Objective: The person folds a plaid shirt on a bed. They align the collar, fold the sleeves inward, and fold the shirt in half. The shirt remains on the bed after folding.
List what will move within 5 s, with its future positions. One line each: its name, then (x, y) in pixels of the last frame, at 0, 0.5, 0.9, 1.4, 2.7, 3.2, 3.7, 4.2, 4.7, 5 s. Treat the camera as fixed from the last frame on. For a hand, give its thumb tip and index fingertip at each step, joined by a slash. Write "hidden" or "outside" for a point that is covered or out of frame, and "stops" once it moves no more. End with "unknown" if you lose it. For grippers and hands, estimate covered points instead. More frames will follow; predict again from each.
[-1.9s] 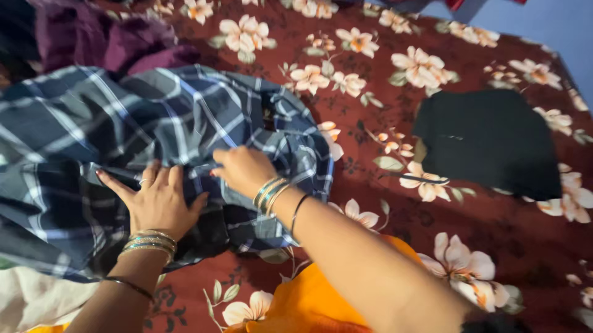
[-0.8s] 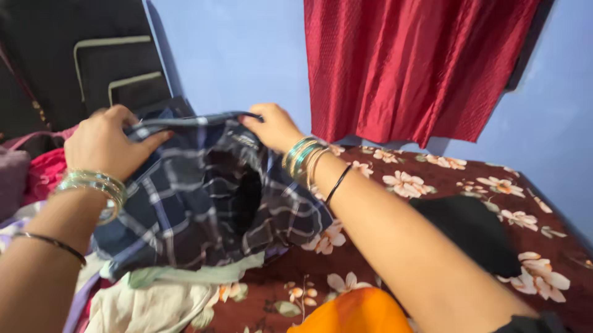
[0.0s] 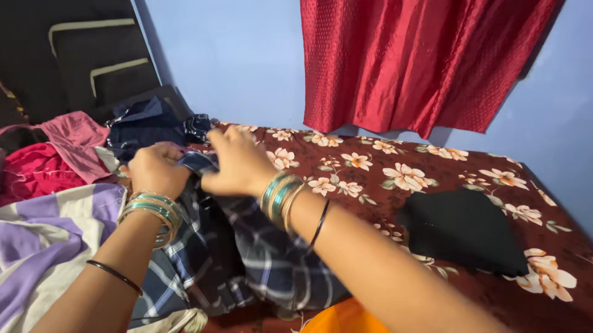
navy plaid shirt: (232, 245) (230, 245) (229, 246) (213, 255) (208, 229) (224, 245) (213, 253) (226, 247) (223, 241) (229, 237)
left hand: (190, 162)/(181, 154) (196, 177)/(187, 178) (181, 171)/(189, 169) (205, 184)/(199, 167) (172, 150)/(179, 153) (179, 171)/(160, 185) (163, 171)/(175, 179) (180, 173)/(185, 180) (165, 190)/(150, 171) (177, 163)/(171, 170)
right hand: (212, 177)/(216, 142) (220, 165)/(230, 170) (211, 181)/(218, 163) (218, 169)/(217, 167) (213, 139)/(212, 136) (219, 173)/(218, 170) (226, 207)/(227, 201) (219, 165)/(225, 171) (201, 153)/(217, 159) (210, 149)/(213, 150)

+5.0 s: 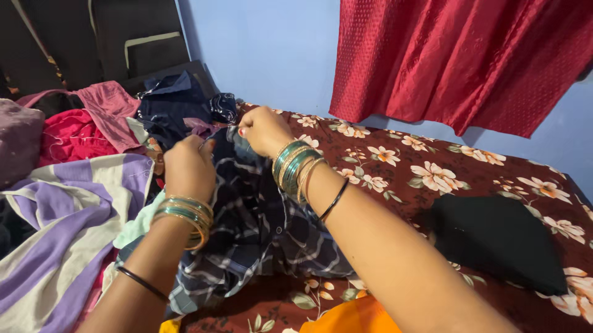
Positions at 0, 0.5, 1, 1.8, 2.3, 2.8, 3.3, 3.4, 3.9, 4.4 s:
navy plaid shirt: (252, 220) (241, 207) (244, 191) (240, 167) (201, 108) (209, 138) (216, 154) (217, 154) (224, 146) (262, 184)
left hand: (207, 143)/(200, 150) (189, 120)/(198, 113) (214, 101)/(200, 97) (137, 87)/(125, 83) outside (108, 14)/outside (126, 77)/(77, 34) (123, 92)/(86, 36) (90, 69)/(84, 65) (160, 76)/(149, 89)
right hand: (238, 132)/(241, 133) (257, 104)/(250, 113) (259, 59)/(269, 87) (298, 74)/(301, 74) outside (286, 36)/(311, 46) (334, 44)/(339, 35) (345, 37)/(353, 31) (351, 16)/(342, 17) (332, 63)/(337, 64)

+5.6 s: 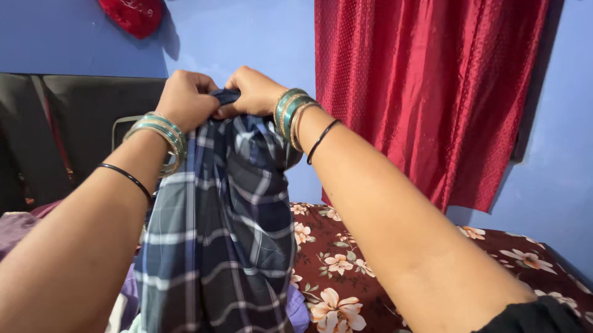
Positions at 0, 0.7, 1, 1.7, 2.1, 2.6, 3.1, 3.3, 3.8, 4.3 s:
navy plaid shirt: (222, 217) (269, 237) (262, 235) (248, 229) (250, 202) (272, 224) (224, 151) (236, 182) (258, 273) (249, 281)
left hand: (215, 104)/(212, 101) (222, 151)/(220, 153) (221, 153)/(221, 159) (221, 145)/(214, 143) (206, 121)/(205, 114) (233, 182)/(223, 182) (174, 102)/(178, 90) (198, 185)/(197, 186) (244, 317)/(255, 303) outside
right hand: (218, 119)/(226, 106) (230, 128)/(230, 118) (245, 140)/(238, 132) (260, 108)/(239, 105) (242, 74)/(237, 77) (256, 111)/(254, 110) unknown

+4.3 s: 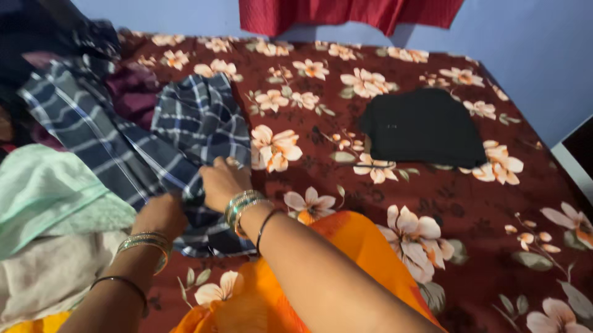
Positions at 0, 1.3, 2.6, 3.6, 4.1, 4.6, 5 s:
navy plaid shirt: (162, 153) (158, 155) (170, 164) (172, 161) (167, 162) (160, 159) (159, 146)
left hand: (184, 215)/(184, 206) (174, 217)/(167, 202) (184, 213)/(173, 204) (209, 212)/(196, 206) (164, 204)/(175, 204) (140, 192)/(157, 179) (195, 201)/(199, 186)
right hand: (213, 197)/(205, 186) (208, 201)/(210, 197) (214, 203)/(221, 205) (227, 206)/(233, 197) (217, 231)/(219, 227) (205, 260)/(212, 260) (206, 186)/(207, 202)

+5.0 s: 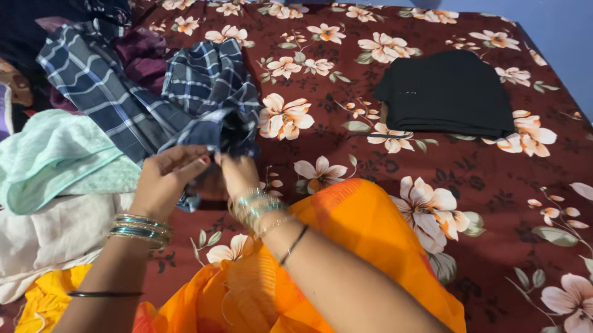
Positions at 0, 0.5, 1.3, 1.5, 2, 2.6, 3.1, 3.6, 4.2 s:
navy plaid shirt: (167, 111) (159, 106) (186, 111) (185, 110) (176, 96) (155, 15) outside outside outside
left hand: (203, 166)/(206, 152) (201, 157)/(203, 136) (200, 151)/(206, 136) (205, 143)/(209, 137) (197, 122)/(203, 116) outside outside outside outside
right hand: (214, 154)/(215, 171) (230, 124)/(235, 145) (247, 121)/(266, 132) (242, 119)/(257, 122) (227, 136)/(225, 116) outside unknown

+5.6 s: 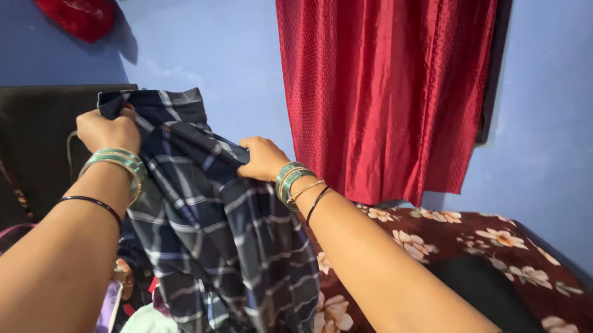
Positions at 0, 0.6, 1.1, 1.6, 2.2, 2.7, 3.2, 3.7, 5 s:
navy plaid shirt: (222, 213) (222, 274) outside (219, 307) (204, 243) (217, 247) (251, 263) (247, 282) (201, 202)
left hand: (129, 106)/(121, 113) (159, 219)/(156, 213) outside (168, 267)/(150, 270) (155, 113)/(146, 122) (154, 142)/(145, 149) (174, 180)/(170, 187) (190, 196)/(194, 187) (31, 96)/(32, 110)
right hand: (234, 171)/(243, 159) (242, 217)/(245, 215) (237, 298)/(222, 300) (212, 247)/(217, 238) (233, 249)/(238, 228) (278, 220)/(293, 231) (296, 194)/(298, 182) (231, 192)/(221, 185) (260, 79)/(258, 78)

